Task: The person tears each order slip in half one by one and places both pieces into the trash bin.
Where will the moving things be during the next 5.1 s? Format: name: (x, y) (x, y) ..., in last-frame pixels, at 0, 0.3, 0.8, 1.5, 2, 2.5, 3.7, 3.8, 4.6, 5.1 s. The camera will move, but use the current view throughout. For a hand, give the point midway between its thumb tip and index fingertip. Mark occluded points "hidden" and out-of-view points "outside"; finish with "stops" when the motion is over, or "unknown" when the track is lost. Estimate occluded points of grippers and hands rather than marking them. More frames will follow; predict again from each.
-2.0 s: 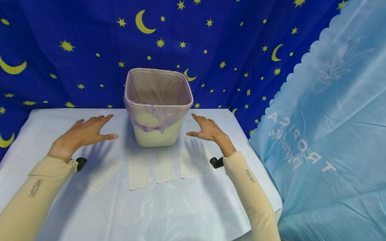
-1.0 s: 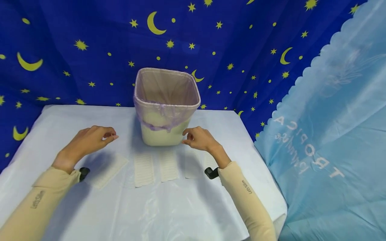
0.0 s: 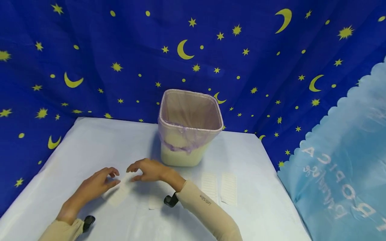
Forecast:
white paper order slip: (122, 190) (122, 190) (118, 190) (121, 188) (139, 181) (176, 184) (187, 173) (187, 173) (192, 175) (189, 174)
left hand: (117, 180) (116, 184) (116, 187) (117, 188) (137, 174) (171, 181) (178, 167) (177, 167) (183, 173) (182, 173)
right hand: (127, 177) (118, 180) (119, 183) (122, 184) (142, 172) (175, 176) (189, 166) (188, 165) (187, 167) (190, 169)

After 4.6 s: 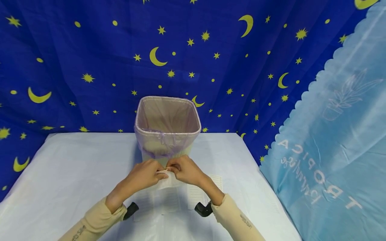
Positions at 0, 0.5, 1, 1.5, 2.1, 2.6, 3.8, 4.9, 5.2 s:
white paper order slip: (168, 180) (164, 180) (168, 177) (165, 173) (164, 175) (166, 176) (167, 174) (166, 158) (168, 147)
left hand: (162, 179) (161, 180) (162, 172) (161, 175) (162, 176) (161, 177) (162, 174) (156, 161) (152, 149)
right hand: (166, 172) (169, 174) (165, 169) (163, 174) (166, 174) (162, 175) (167, 172) (172, 154) (174, 143)

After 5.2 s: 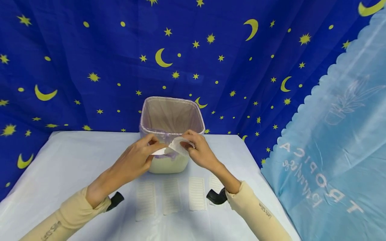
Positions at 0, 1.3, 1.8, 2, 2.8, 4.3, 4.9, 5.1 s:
white paper order slip: (173, 147) (171, 120) (170, 123) (171, 125) hidden hidden hidden hidden
left hand: (157, 149) (158, 116) (159, 116) (159, 121) (163, 121) (159, 176) (157, 188) (155, 192)
right hand: (179, 144) (182, 118) (183, 121) (183, 122) (179, 124) (156, 174) (154, 191) (152, 195)

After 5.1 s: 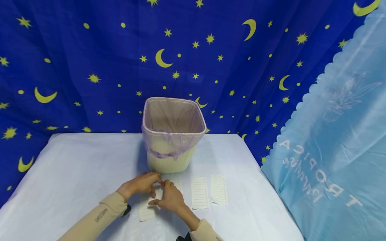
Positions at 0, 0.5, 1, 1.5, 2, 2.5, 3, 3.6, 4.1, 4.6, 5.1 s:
white paper order slip: (148, 203) (149, 203) (148, 204) (149, 203) (151, 202) (153, 200) (157, 200) (169, 195) stops
left hand: (158, 192) (155, 195) (154, 194) (153, 196) (152, 194) (150, 193) (156, 198) (168, 190) (169, 184) (170, 183) (164, 184)
right hand: (154, 195) (152, 199) (152, 200) (152, 200) (153, 202) (156, 196) (161, 196) (171, 185) (174, 179) (172, 180) (171, 183)

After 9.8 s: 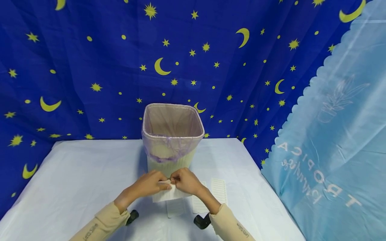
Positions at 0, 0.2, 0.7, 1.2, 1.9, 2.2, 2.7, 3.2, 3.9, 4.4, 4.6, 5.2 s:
white paper order slip: (170, 191) (169, 190) (167, 183) (169, 184) (171, 184) (169, 184) (170, 181) (171, 182) (171, 185) (171, 183) (171, 183) (173, 180)

